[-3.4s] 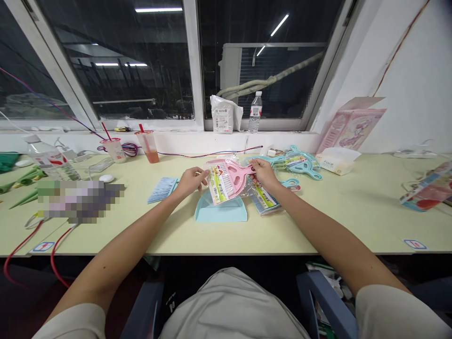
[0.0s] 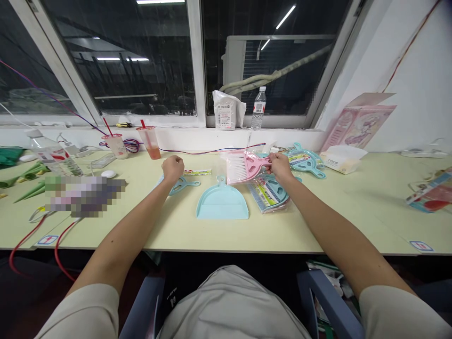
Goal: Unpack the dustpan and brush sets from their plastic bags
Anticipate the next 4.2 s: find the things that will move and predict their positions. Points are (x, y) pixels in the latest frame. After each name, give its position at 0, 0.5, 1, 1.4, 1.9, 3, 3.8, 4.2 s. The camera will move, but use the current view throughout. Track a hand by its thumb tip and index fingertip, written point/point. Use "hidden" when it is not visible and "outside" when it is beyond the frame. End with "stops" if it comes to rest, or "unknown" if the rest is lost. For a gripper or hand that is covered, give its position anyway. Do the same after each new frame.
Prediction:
pink dustpan: (244, 162) (232, 163) (228, 163) (221, 158) (199, 144) (198, 148) (218, 154) (214, 157)
pink brush with white bristles: (246, 167) (235, 169) (231, 168) (225, 161) (202, 148) (201, 152) (221, 159) (218, 162)
clear plastic bag: (242, 167) (231, 171) (232, 170) (237, 164) (244, 154) (229, 163) hidden hidden
left hand: (180, 162)/(183, 162) (213, 169)/(213, 167) (213, 166)/(209, 169) (207, 162)/(203, 164) (187, 153)/(180, 154) (186, 157)/(180, 157) (212, 163)/(214, 157) (217, 163)/(217, 160)
right hand: (269, 153)/(269, 158) (258, 153)/(260, 160) (256, 149)/(255, 158) (241, 168)/(243, 169) (257, 158)/(257, 157) (238, 157)/(240, 159) (227, 171)/(230, 154) (219, 179)/(221, 158)

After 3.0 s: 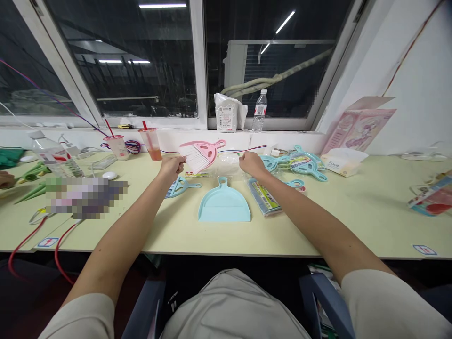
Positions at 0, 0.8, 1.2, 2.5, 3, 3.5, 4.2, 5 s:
pink dustpan: (200, 151) (221, 157) (217, 160) (228, 163) (227, 164) (226, 166) (226, 167) (228, 190)
pink brush with white bristles: (203, 154) (225, 161) (222, 164) hidden (176, 189) (177, 189) (178, 189) (178, 186)
left hand: (188, 159)/(182, 159) (214, 165)/(216, 160) (219, 165)/(219, 162) unknown
right hand: (239, 160)/(241, 161) (229, 173)/(232, 157) (221, 182)/(223, 160) (238, 169)/(241, 161) (237, 169)/(240, 161) (238, 170)/(240, 162) (238, 170)/(238, 163) (244, 180)/(236, 178)

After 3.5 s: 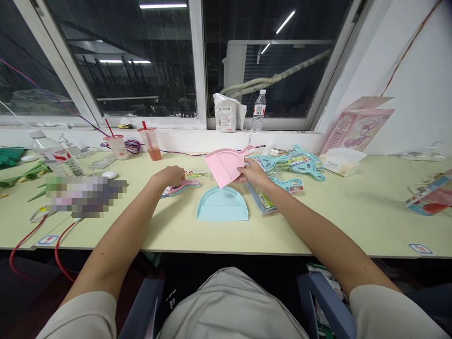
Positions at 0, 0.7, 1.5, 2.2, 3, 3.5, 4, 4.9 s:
pink dustpan: (225, 166) (225, 167) (226, 189) (226, 205) stops
light blue dustpan: (222, 204) (222, 204) (222, 204) (231, 222) (225, 223) stops
right hand: (237, 170)/(238, 162) (237, 170)/(237, 163) (242, 180)/(235, 178) (229, 187)/(234, 193) (236, 195)/(238, 196) (237, 192)/(239, 196) (233, 190)/(238, 194) unknown

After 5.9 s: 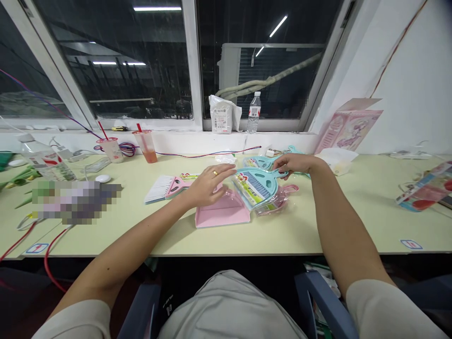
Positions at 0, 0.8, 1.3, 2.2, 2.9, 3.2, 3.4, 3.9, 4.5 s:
light blue dustpan: (258, 183) (250, 178) (250, 180) (251, 168) (251, 168) (251, 169) stops
light blue brush: (261, 185) (253, 180) (253, 182) (253, 171) (253, 171) stops
colorful paper label: (249, 190) (241, 186) (239, 189) (190, 165) (194, 174) stops
clear plastic bag: (255, 188) (247, 184) (248, 185) (247, 173) (247, 173) (247, 174) stops
left hand: (226, 187)/(238, 173) (224, 184)/(229, 184) (226, 185)/(228, 184) (179, 165)/(180, 167) (185, 172)/(185, 174) (185, 173)/(184, 175) (184, 172)/(183, 175) (191, 174)/(191, 173) (197, 178)/(201, 172)
right hand: (275, 175)/(275, 174) (267, 174)/(267, 173) (265, 174)/(265, 173) (271, 167)/(272, 166) stops

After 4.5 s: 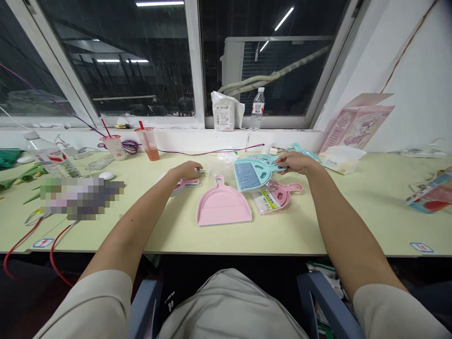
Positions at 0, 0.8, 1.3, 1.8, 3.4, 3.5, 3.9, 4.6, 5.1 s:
light blue dustpan: (254, 170) (253, 172) (244, 167) (231, 169) hidden (184, 147) (189, 155) (214, 162) (206, 160)
light blue brush: (256, 173) (255, 175) (247, 171) (234, 174) hidden (185, 151) (190, 158) (214, 165) (201, 163)
colorful paper label: (199, 172) (200, 173) (190, 174) stops
clear plastic bag: (250, 175) (249, 176) (241, 172) (229, 176) (225, 166) (225, 166) (222, 163) stops
left hand: (199, 176)/(202, 170) (201, 175)/(203, 171) (217, 168)/(220, 167) (218, 168)/(211, 172) unknown
right hand: (274, 168)/(275, 166) (272, 167)/(275, 166) (266, 164)/(268, 162) (253, 163)/(253, 163) (234, 165)/(237, 162) (233, 165)/(237, 163) (238, 164)/(238, 162) (230, 160)/(231, 158) (220, 170)/(220, 158)

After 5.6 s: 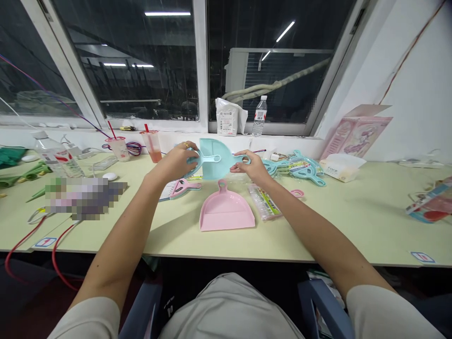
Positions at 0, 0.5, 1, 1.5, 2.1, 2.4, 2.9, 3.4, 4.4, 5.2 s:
pink dustpan: (226, 211) (226, 211) (226, 211) (226, 211) (226, 211) (224, 218) (221, 228) (226, 229) hidden hidden
light blue dustpan: (216, 159) (232, 160) (231, 162) (229, 180) (230, 209) (227, 210) (223, 208) (225, 210) (230, 216) (230, 216)
light blue brush: (191, 165) (175, 188) stops
bagged pink dustpan set: (266, 202) (266, 202) (266, 202) (266, 202) (266, 202) (266, 202) (266, 202) (266, 202) (270, 199) (271, 190)
left hand: (196, 165)/(200, 163) (183, 182)/(185, 179) (183, 186)/(186, 183) (188, 171)/(191, 171) (224, 192)/(219, 187) (216, 195)/(214, 197) (219, 194)/(214, 196) (218, 194)/(213, 197) (233, 191)/(230, 193) (244, 194)/(248, 196)
right hand: (235, 162)/(236, 155) (256, 158)/(254, 154) (254, 160)/(252, 155) (247, 166)/(250, 163) (223, 175)/(228, 177) (223, 181)/(227, 181) (233, 197)/(233, 195) (231, 186)/(238, 188) (286, 199)/(288, 198) (284, 187)/(276, 185)

